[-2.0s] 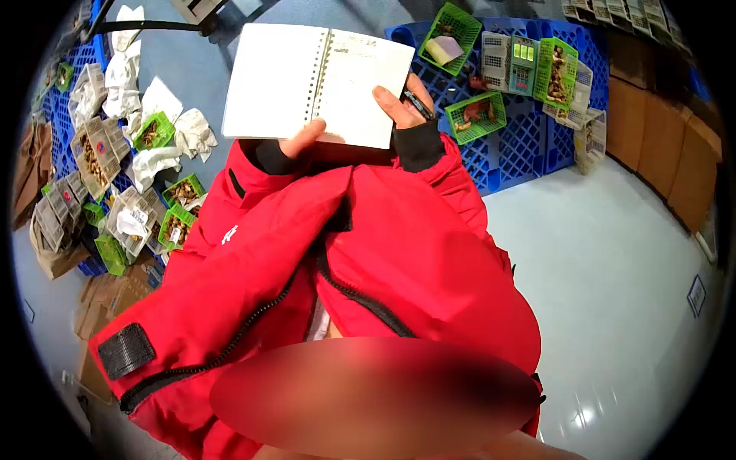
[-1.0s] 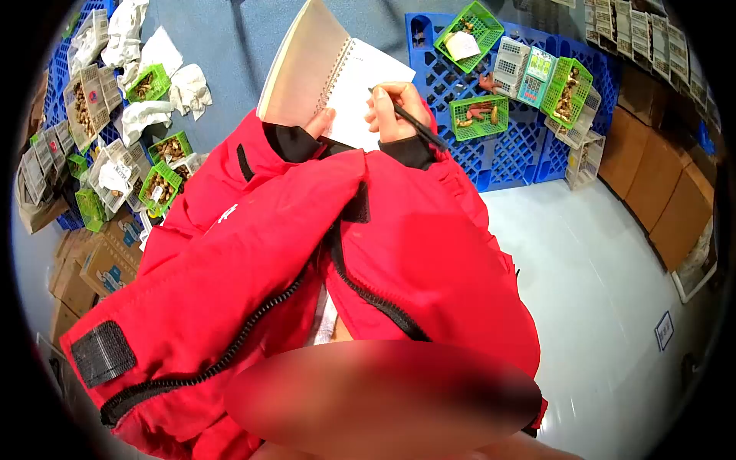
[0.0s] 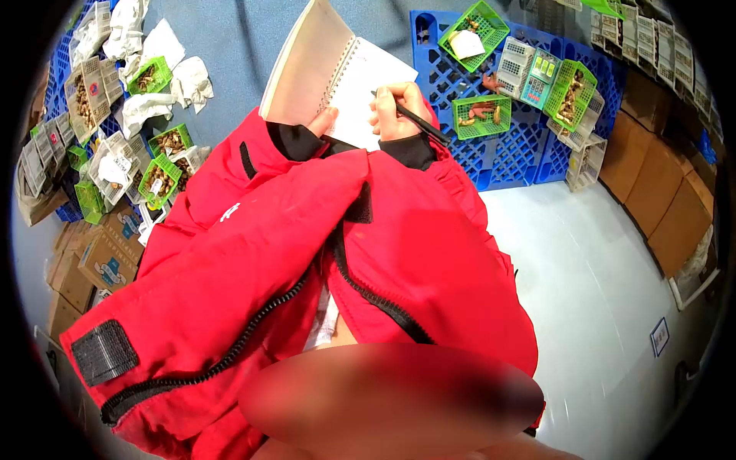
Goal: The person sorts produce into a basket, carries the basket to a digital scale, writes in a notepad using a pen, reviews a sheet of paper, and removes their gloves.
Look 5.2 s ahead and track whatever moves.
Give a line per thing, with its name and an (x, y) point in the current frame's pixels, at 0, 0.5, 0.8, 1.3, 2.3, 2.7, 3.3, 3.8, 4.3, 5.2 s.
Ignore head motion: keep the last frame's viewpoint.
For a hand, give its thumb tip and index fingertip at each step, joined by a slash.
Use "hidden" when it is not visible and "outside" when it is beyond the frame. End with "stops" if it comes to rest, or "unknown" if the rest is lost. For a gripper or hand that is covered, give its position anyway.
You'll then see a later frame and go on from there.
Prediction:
white spiral notebook: (338, 80) (338, 80) (332, 70) (331, 67) (334, 68) (333, 67) (335, 66) (335, 65) (336, 65) (325, 48)
black pen: (412, 116) (417, 118) (422, 110) (410, 95) (409, 87) (415, 90) (422, 89) (420, 87) (431, 95) (357, 121)
left hand: (331, 112)/(340, 97) (332, 111)/(341, 99) (325, 93)/(336, 79) (317, 84)/(326, 74) unknown
right hand: (382, 93)/(386, 95) (390, 91)/(391, 92) (413, 73)/(420, 54) (405, 55)/(409, 36) (411, 50)/(414, 34) (419, 50)/(423, 37) (415, 52)/(418, 35) (413, 47)/(417, 31) (420, 51)/(424, 37) (328, 98)/(312, 72)

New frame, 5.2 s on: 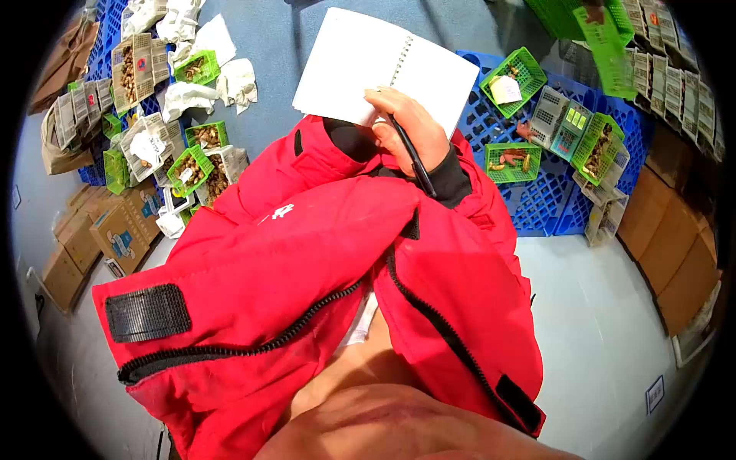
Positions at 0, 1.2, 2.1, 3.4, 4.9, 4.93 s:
white spiral notebook: (391, 78) (392, 80) (393, 78) (404, 92) (407, 85) (406, 84)
black pen: (409, 149) (489, 140) (408, 155) (483, 128) (435, 157) (443, 154)
right hand: (387, 123)/(377, 97) (465, 96)/(450, 91) (384, 128)/(376, 111) (480, 93)/(487, 80) (418, 124)/(415, 104) (426, 120)/(425, 101)

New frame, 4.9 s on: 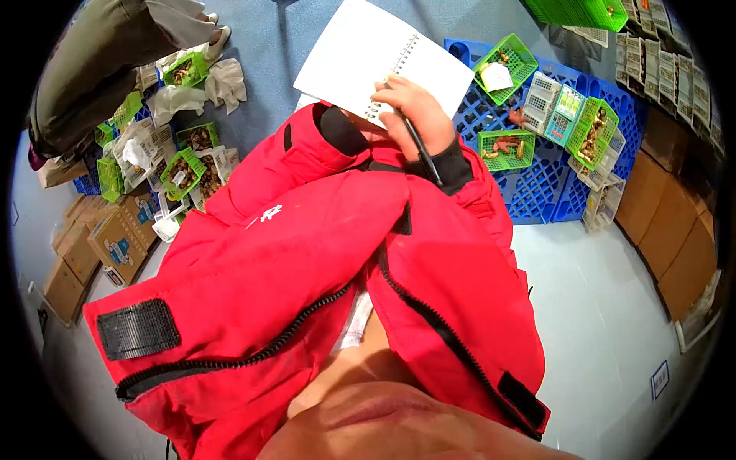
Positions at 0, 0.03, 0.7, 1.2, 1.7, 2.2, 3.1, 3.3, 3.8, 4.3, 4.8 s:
white spiral notebook: (388, 71) (387, 71) (431, 125) (427, 124) (418, 119) stops
black pen: (419, 143) (427, 139) (517, 157) (436, 148) (416, 146) (409, 142) (410, 141) (412, 142) stops
left hand: (367, 91)/(403, 81) (367, 90)/(403, 79) (378, 116)/(396, 93) (387, 106)/(407, 110) (374, 98)/(392, 117) (375, 94)/(395, 111) (374, 95)/(399, 114) (374, 94)/(397, 110) stops
right hand: (400, 109)/(396, 89) (408, 106)/(405, 86) (486, 134)/(479, 124) (418, 122)/(412, 113) (385, 124)/(388, 127) (380, 122)/(383, 125) (380, 122)/(384, 125) (381, 122)/(385, 126) (382, 125)/(385, 129) stops

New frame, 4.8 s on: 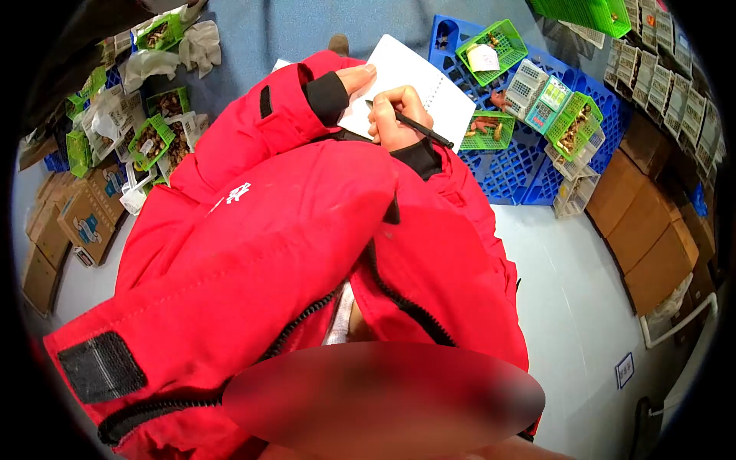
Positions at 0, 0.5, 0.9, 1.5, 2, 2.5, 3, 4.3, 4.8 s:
white spiral notebook: (415, 92) (416, 91) (417, 90) (419, 89) (419, 89) (420, 91) (420, 92) (425, 76) (434, 49)
black pen: (412, 123) (416, 125) (419, 126) (420, 125) (423, 126) (424, 130) (426, 130) (500, 106) (444, 85)
left hand: (370, 67)/(390, 77) (371, 69)/(395, 81) (373, 68)/(396, 81) (375, 65)/(397, 75) (375, 66)/(398, 77) (377, 67)/(399, 80) (376, 68)/(398, 81) (367, 39)/(383, 52) (423, 64)/outside

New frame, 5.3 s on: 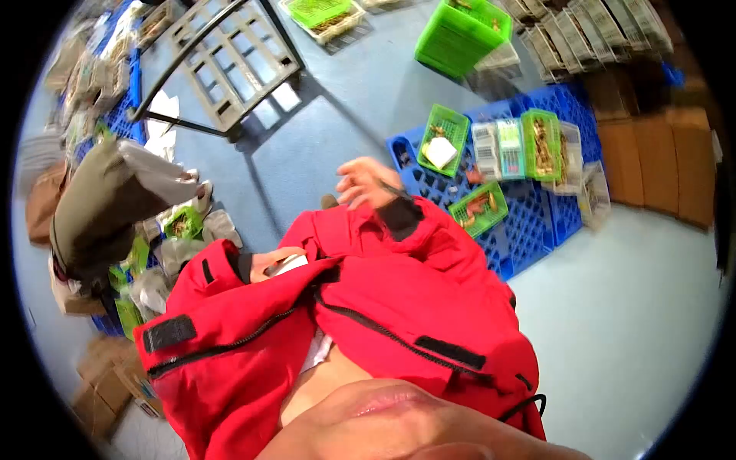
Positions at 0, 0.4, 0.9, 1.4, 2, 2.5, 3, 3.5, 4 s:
white spiral notebook: (287, 266) (303, 253) hidden hidden hidden hidden hidden hidden hidden
black pen: (391, 189) (414, 174) (410, 187) (261, 201) (145, 217) (280, 203) hidden hidden hidden
left hand: (282, 286)/(303, 248) (302, 286)/(317, 250) (326, 274)/(340, 241) (352, 261)/(360, 228) (274, 286)/(272, 261) (260, 269)/(251, 258) (282, 224)/(285, 215) (299, 214)/(304, 201) (350, 218)/(354, 207)
right hand: (354, 170)/(340, 175) (385, 173)/(377, 173) (416, 166)/(392, 185) (372, 217)/(358, 222) (148, 205)/(149, 199) (277, 188)/(270, 189) (297, 223)/(289, 219) (300, 220)/(293, 216) (326, 229)/(325, 226)

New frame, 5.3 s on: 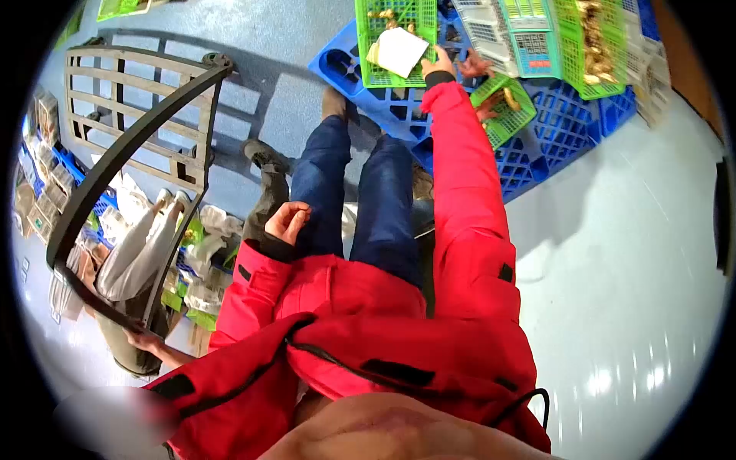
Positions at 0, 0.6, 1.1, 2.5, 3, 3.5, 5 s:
white, pink and yellow multi-part paper form: (398, 52) (346, 67) (297, 47) hidden hidden hidden hidden
left hand: (302, 212)/(306, 208) (289, 36)/outside (164, 10)/(181, 4) unknown
right hand: (422, 59)/(434, 47) (336, 30)/(330, 20) outside unknown

